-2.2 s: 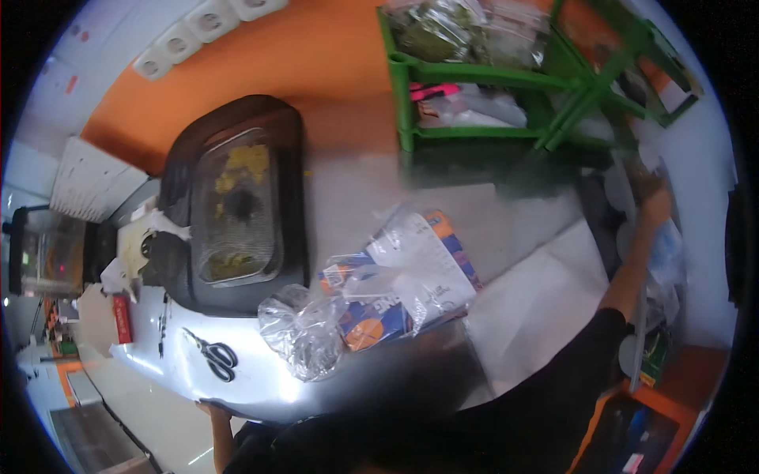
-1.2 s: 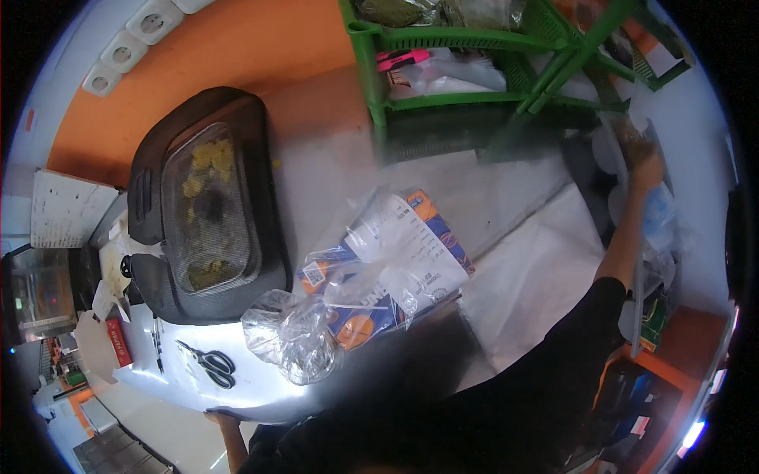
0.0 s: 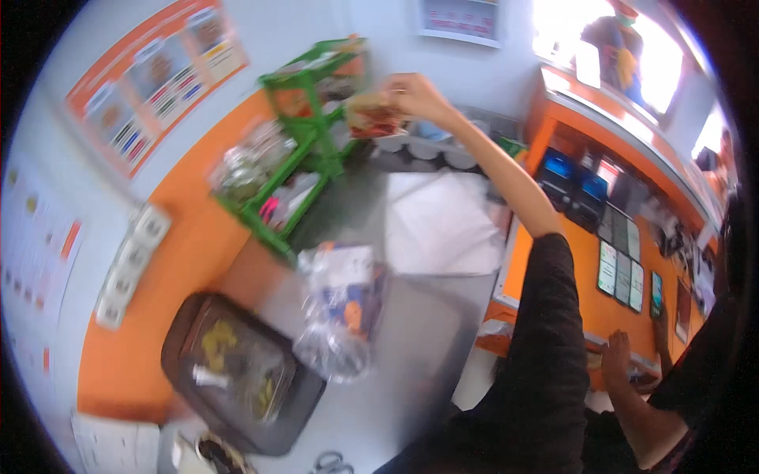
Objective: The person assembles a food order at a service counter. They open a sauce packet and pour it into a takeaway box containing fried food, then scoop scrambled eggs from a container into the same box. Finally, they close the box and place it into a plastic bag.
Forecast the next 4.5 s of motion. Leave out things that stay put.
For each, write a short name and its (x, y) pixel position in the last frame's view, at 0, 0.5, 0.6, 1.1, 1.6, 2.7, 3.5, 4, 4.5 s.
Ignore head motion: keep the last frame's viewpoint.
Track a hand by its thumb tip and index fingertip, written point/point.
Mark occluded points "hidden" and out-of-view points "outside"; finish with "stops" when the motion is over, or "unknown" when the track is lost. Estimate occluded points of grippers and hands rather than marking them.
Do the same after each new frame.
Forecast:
orange-red sauce packet: (372, 108) (245, 468) outside outside outside outside outside outside outside
orange-red sauce packet: (375, 126) outside outside outside outside outside outside outside outside
black-handled scissors: (331, 463) (331, 463) (331, 463) (331, 463) (331, 463) outside outside outside outside
left hand: (304, 439)/(317, 436) outside outside outside outside outside outside outside outside
right hand: (384, 96)/(382, 95) outside outside outside outside outside outside outside outside

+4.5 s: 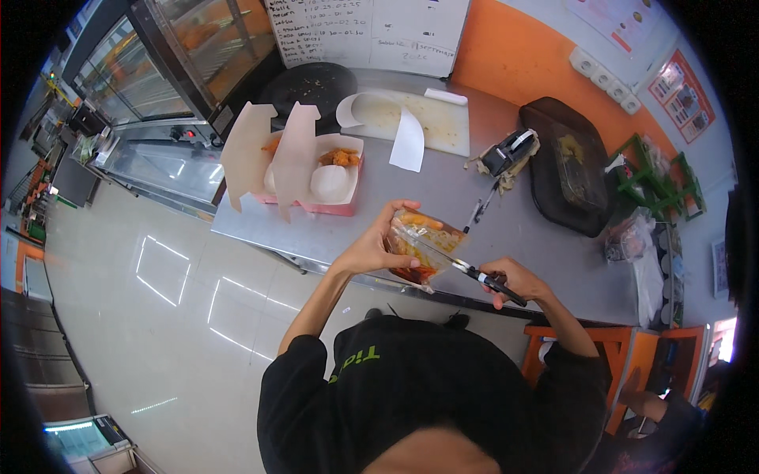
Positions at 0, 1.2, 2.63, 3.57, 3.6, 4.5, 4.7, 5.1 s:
orange-red sauce packet: (429, 231) (437, 216) (332, 192) stops
orange-red sauce packet: (415, 263) (419, 260) (272, 187) stops
black-handled scissors: (472, 271) (548, 269) (553, 258) stops
long paper receipt: (396, 115) (396, 115) (396, 115) (411, 226) (409, 235) (394, 253) (393, 253) (392, 241)
left hand: (418, 266)/(419, 205) (424, 265)/(435, 215) (275, 176)/(282, 149) (251, 210)/(252, 180) (247, 214)/(247, 185) (359, 273)/(358, 267) (358, 277)/(359, 268) (362, 277)/(369, 268)
right hand: (490, 310)/(491, 287) (541, 283)/(549, 284) (363, 153)/(364, 153) (409, 241)/(427, 234) (409, 264)/(422, 259) (386, 326)/(388, 318) (384, 325)/(386, 318) (405, 308)/(417, 299)

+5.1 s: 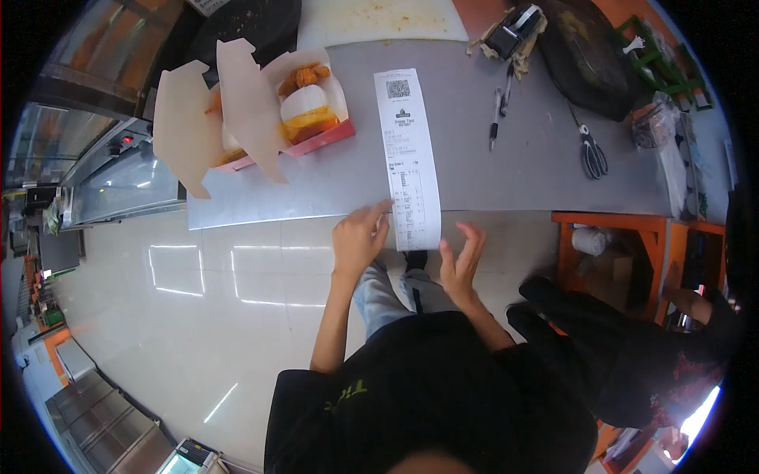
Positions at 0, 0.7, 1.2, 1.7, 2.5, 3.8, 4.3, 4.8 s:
long paper receipt: (409, 164) (410, 146) (412, 144) (411, 140) (415, 136) (411, 137) (398, 145) (398, 145)
left hand: (384, 217)/(389, 204) (390, 212)/(393, 195) (398, 214)/(397, 192) (401, 210)/(398, 188) (400, 202)/(402, 184) (378, 220)/(381, 208) (305, 251)/(307, 254) (466, 195)/(459, 201)
right hand: (446, 240)/(458, 225) (434, 148)/(422, 135) (434, 157)/(428, 150) (435, 154)/(428, 147) (442, 150)/(435, 141) (440, 151)/(434, 138) (679, 101)/(680, 100) (657, 56)/(660, 56)

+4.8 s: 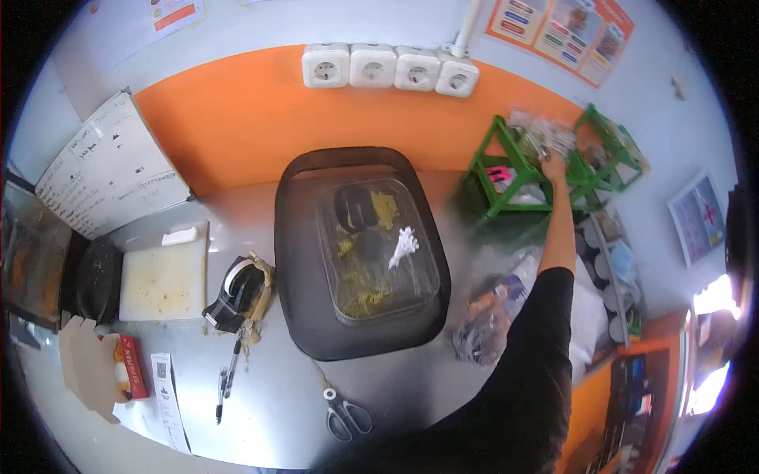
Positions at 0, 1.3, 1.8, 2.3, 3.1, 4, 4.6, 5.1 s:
green sauce packet: hidden (527, 77) (123, 392) (123, 401) (123, 401) hidden hidden hidden
green sauce packet: hidden (530, 77) (125, 382) (66, 356) hidden hidden hidden hidden
black mesh food cover: (362, 251) (362, 251) (362, 251) (362, 251) (362, 251) (346, 267) (393, 206) (368, 153)
left hand: (260, 429)/(260, 430) outside outside/(243, 473) outside outside (275, 315)/(285, 306) (208, 151)/(229, 133) (215, 58)/(256, 46)
right hand: (537, 153)/(544, 149) (519, 67)/(518, 57) (123, 376)/(122, 372) (60, 346)/(60, 342) (78, 366)/(73, 357) (429, 288)/(430, 290) (537, 157)/(538, 149) (402, 266)/(400, 265)

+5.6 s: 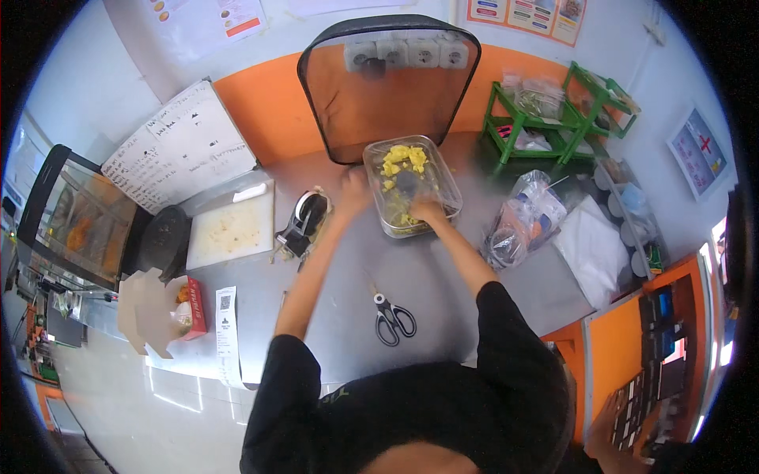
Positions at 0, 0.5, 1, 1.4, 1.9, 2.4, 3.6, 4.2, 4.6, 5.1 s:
dark serving scoop: (408, 185) (415, 169) (420, 189) (423, 201) (419, 203) (420, 204) (425, 205) (420, 193) (432, 199) (417, 215)
left hand: (375, 181)/(358, 176) (410, 222)/(392, 210) stops
right hand: (414, 205)/(418, 197) (421, 183)/(422, 179) (429, 201)/(429, 195) (430, 208)/(424, 203) (434, 212)/(426, 198) (436, 215)/(430, 212) (438, 211)/(437, 208) (437, 209)/(431, 204) (446, 215)/(443, 209) (434, 219)/(429, 215)

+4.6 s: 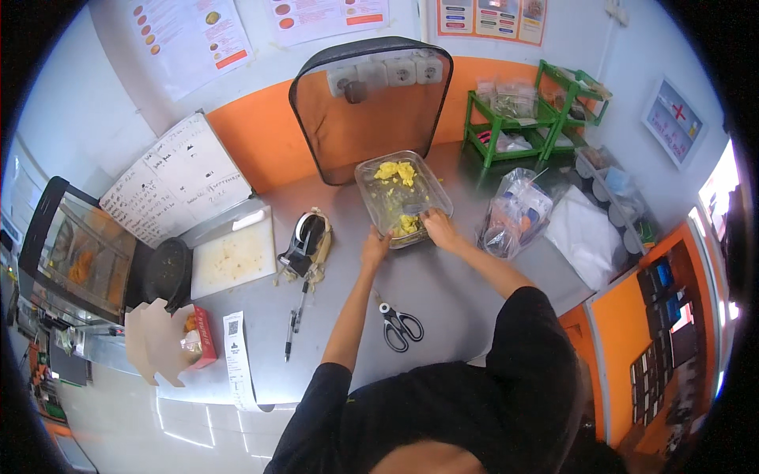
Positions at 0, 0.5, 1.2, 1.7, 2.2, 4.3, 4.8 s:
dark serving scoop: (413, 209) (401, 226) (387, 225) (408, 220) (407, 217) (205, 330) (436, 217)
left hand: (392, 231)/(373, 226) (393, 233)/(375, 225) (390, 236)/(372, 219) (391, 236)/(379, 219) (373, 247)/(356, 236) (201, 362)/(208, 356) (327, 291)/(325, 275)
right hand: (428, 222)/(424, 218) (417, 228)/(411, 226) (406, 221)/(402, 224) (429, 219)/(430, 219) (434, 215)/(427, 212) (224, 335)/(217, 330) (449, 238)/(446, 229)

